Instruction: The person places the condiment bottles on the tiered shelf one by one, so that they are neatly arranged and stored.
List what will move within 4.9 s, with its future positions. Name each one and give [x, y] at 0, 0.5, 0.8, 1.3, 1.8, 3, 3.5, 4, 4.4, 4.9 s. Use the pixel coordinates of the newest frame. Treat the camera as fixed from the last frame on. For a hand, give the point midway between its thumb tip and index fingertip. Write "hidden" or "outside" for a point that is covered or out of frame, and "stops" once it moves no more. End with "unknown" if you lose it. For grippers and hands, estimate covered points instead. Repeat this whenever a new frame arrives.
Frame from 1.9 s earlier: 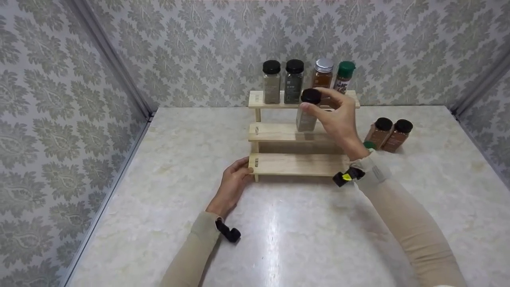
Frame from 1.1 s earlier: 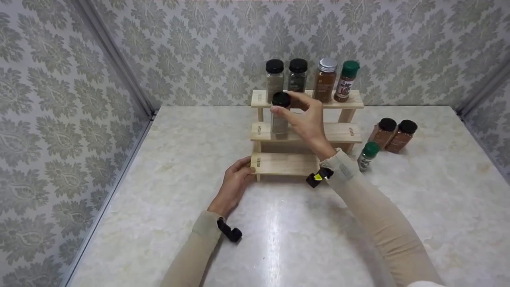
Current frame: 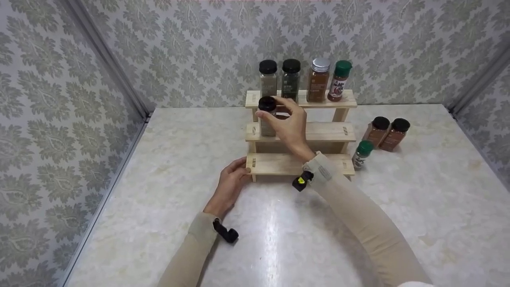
small green-capped bottle with white label: [362, 155] [362, 155] [362, 155] [362, 155] [362, 155] [378, 134] [366, 118] [334, 112] [309, 113] [292, 118]
right hand: [259, 104] [263, 104] [287, 103] [340, 122] [354, 140] [379, 125] [366, 106] [335, 99] [308, 101] [291, 106]

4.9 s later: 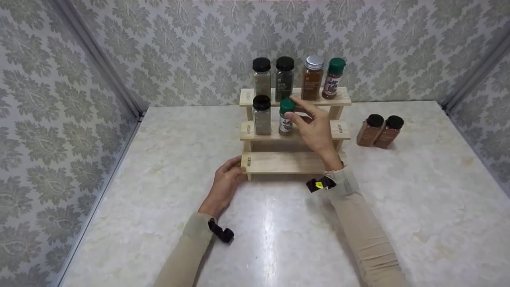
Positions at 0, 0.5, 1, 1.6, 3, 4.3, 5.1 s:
black-capped jar of dark red spice: [389, 132] [389, 132] [389, 132] [389, 132] [389, 131] [406, 114] [376, 101]
right hand: [284, 104] [283, 104] [319, 96] [367, 99] [386, 121] [404, 100] [377, 85]

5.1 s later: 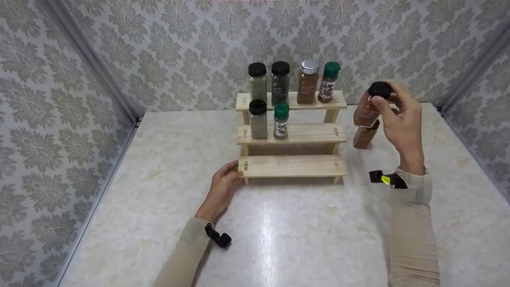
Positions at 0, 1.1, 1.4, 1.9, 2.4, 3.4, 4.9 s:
black-capped jar of dark red spice: [371, 104] [322, 116] [315, 118] [307, 119] stops
black-capped jar of orange-brown spice: [366, 134] [366, 134] [366, 134] [366, 134] [366, 134] [365, 133] [378, 103]
right hand: [372, 89] [322, 102] [314, 104] [305, 105] [340, 94] [364, 121] [376, 88]

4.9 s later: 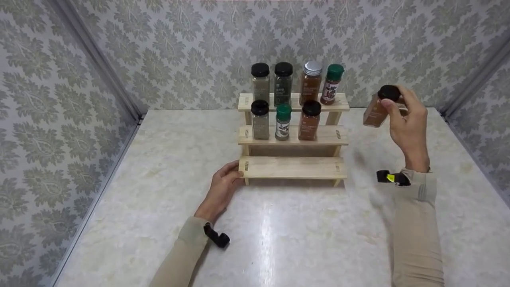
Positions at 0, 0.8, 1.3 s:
black-capped jar of orange-brown spice: [381, 106] [343, 113] [334, 118]
right hand: [380, 91] [341, 99] [331, 104]

